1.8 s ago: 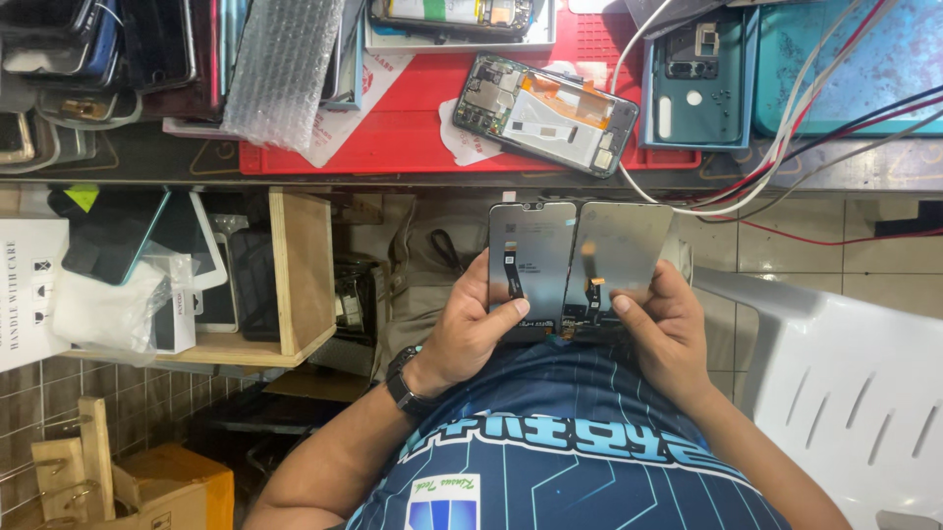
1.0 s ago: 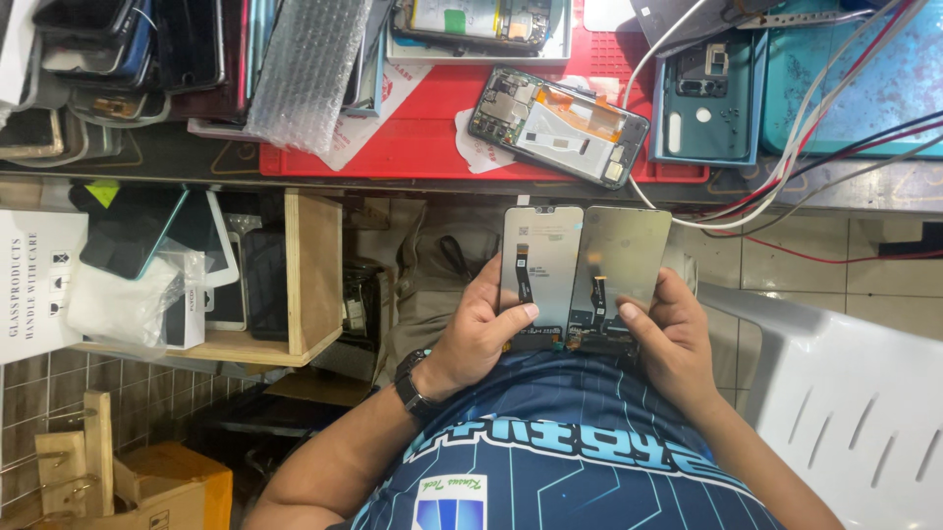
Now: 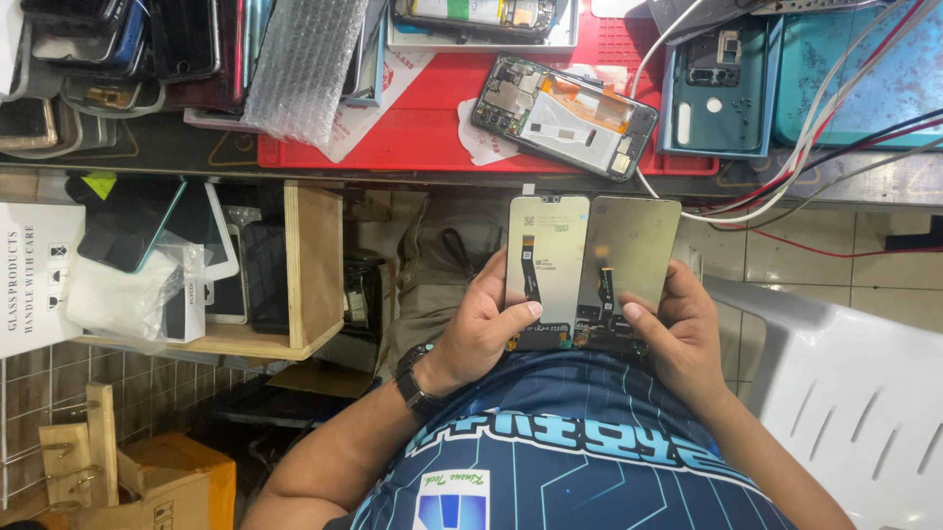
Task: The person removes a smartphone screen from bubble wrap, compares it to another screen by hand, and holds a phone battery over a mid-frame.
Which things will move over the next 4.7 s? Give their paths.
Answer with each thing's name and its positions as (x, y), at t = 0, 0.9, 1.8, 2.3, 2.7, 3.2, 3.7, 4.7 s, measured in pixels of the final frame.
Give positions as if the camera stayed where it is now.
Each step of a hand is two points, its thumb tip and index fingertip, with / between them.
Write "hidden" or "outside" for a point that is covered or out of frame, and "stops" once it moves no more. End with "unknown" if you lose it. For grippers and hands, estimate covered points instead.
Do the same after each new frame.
worn phone screen with cracked front: (626, 272) (626, 274) (646, 280) stops
right hand: (630, 306)/(632, 263) (630, 306)/(631, 263) (627, 308)/(643, 258) (632, 304)/(649, 249) stops

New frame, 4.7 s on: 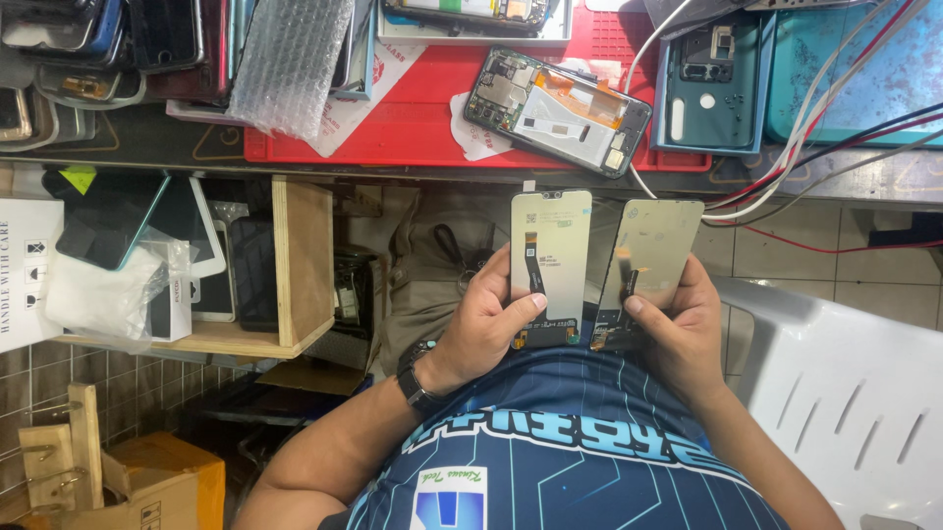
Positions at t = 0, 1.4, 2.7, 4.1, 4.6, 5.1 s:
worn phone screen with cracked front: (645, 274) (640, 272) (646, 270) (879, 329) (666, 283) (630, 269)
right hand: (631, 301)/(646, 246) (674, 282)/(650, 249) (665, 312)/(654, 251) (869, 306)/(825, 335) (697, 292)/(704, 274) (631, 302)/(665, 257)

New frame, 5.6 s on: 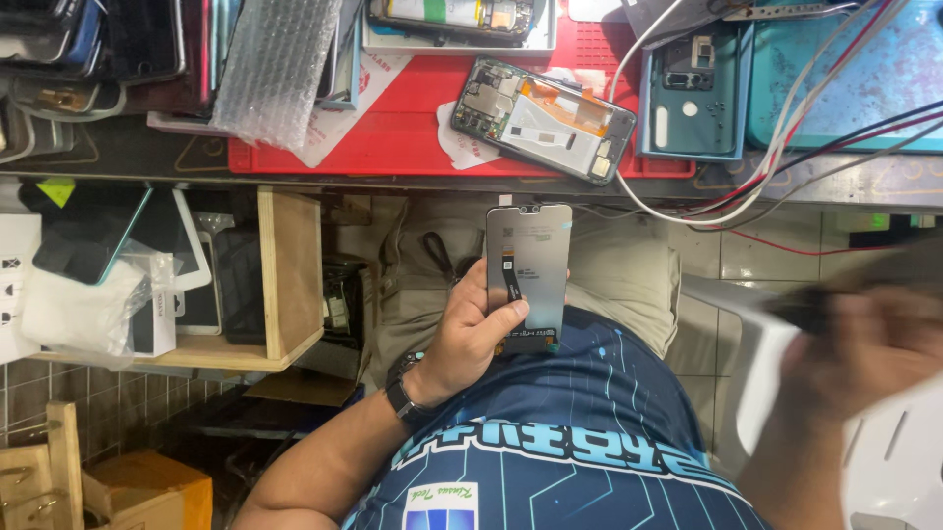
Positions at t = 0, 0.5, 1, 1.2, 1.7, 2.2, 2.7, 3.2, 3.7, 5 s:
notched phone screen with pull tab: (528, 278) (528, 279) (528, 279) (525, 277) (539, 269) (560, 272) (567, 273) (582, 270) (581, 278) (586, 281)
bubble wrap pouch with handwriting: (274, 62) (274, 62) (274, 62) (274, 62) (274, 62) (274, 62) (286, 35) (386, 126) (460, 257) (500, 261)
left hand: (521, 307)/(535, 259) (521, 308)/(534, 266) (519, 308)/(533, 262) (523, 311)/(533, 262) (526, 315)/(531, 260) (444, 269)/(424, 242) (266, 125)/(222, 55) (293, 178)/(277, 146) (413, 232)/(421, 203) (404, 202)/(441, 193)
right hand: (774, 314)/(866, 291) (869, 341)/outside (869, 338)/outside (851, 338)/(938, 306) (537, 318)/(539, 256) (546, 316)/(550, 265) (555, 318)/(569, 267) (568, 314)/(587, 265) (565, 322)/(585, 254) (564, 317)/(582, 252)

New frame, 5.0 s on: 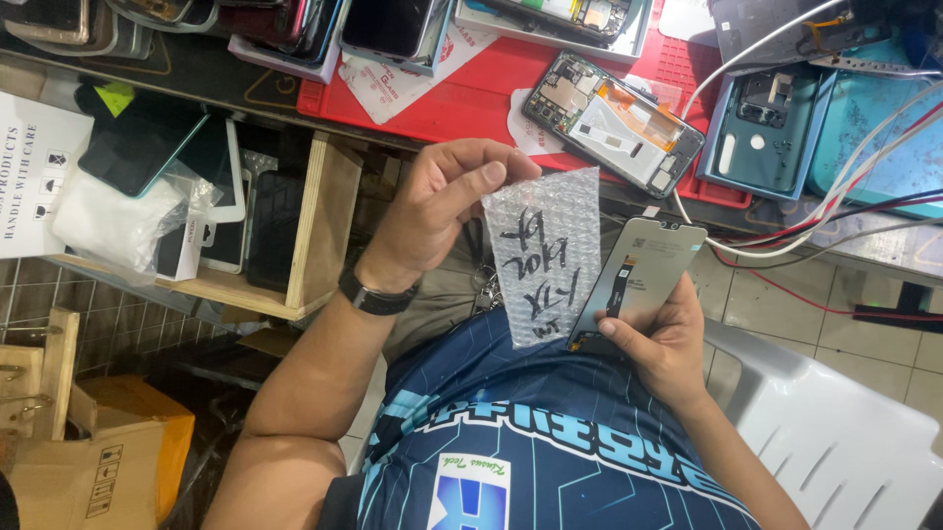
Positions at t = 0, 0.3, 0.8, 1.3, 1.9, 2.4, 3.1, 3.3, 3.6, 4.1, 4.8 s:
notched phone screen with pull tab: (635, 289) (635, 289) (631, 291) (660, 286) (760, 186) (730, 185) (696, 189) (652, 190) (633, 193) (630, 202) (558, 249)
bubble wrap pouch with handwriting: (544, 255) (545, 256) (548, 261) (520, 249) (565, 286) (556, 281) (555, 282) (550, 267) (549, 263) stops
left hand: (495, 171)/(529, 170) (472, 189)/(535, 181) (476, 187)/(546, 190) (443, 175)/(544, 165) (562, 264)/(638, 220) (554, 243)/(633, 225) (556, 241)/(621, 233) (549, 214)/(611, 245) (570, 240)/(608, 235) (550, 237)/(598, 244) (533, 204)/(599, 238)
right hand: (606, 320)/(636, 260) (606, 323)/(638, 257) (602, 326)/(630, 262) (632, 317)/(670, 266) (697, 238)/(753, 191) (661, 227)/(700, 204) (638, 236)/(684, 182) (650, 207)/(662, 169) (658, 194)/(730, 122) (698, 179)/(723, 151) (629, 228)/(632, 211)

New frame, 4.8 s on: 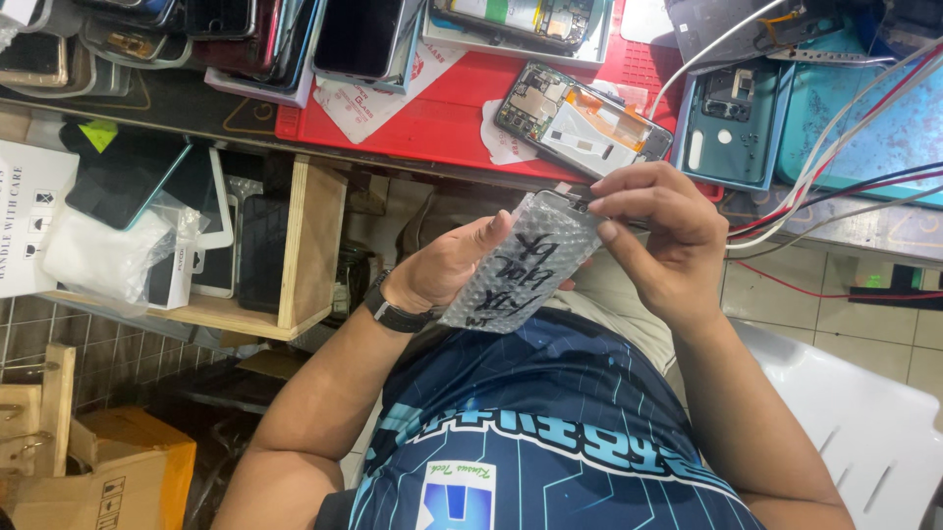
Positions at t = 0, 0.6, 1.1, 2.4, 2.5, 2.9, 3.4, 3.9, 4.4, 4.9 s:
notched phone screen with pull tab: (530, 253) (518, 270) hidden hidden hidden hidden hidden hidden hidden hidden
bubble wrap pouch with handwriting: (520, 264) (517, 273) (544, 266) (587, 281) (591, 287) (609, 295) (628, 302) (626, 305) (629, 307) (666, 307)
left hand: (502, 212)/(571, 240) (506, 230)/(576, 245) (534, 237)/(598, 241) (564, 234)/(564, 227) (569, 234)/(567, 229) (594, 260)/(586, 247) (612, 256)/(609, 247) (612, 260)/(613, 242) (609, 271)/(611, 248) (646, 301)/(648, 289)
right hand: (596, 229)/(597, 212) (580, 263)/(575, 237) (600, 216)/(606, 208) (587, 261)/(585, 234) (590, 266)/(586, 238) (611, 269)/(606, 246) (624, 268)/(624, 247) (629, 279)/(622, 254) (634, 291)/(627, 270) (649, 300)/(650, 277)

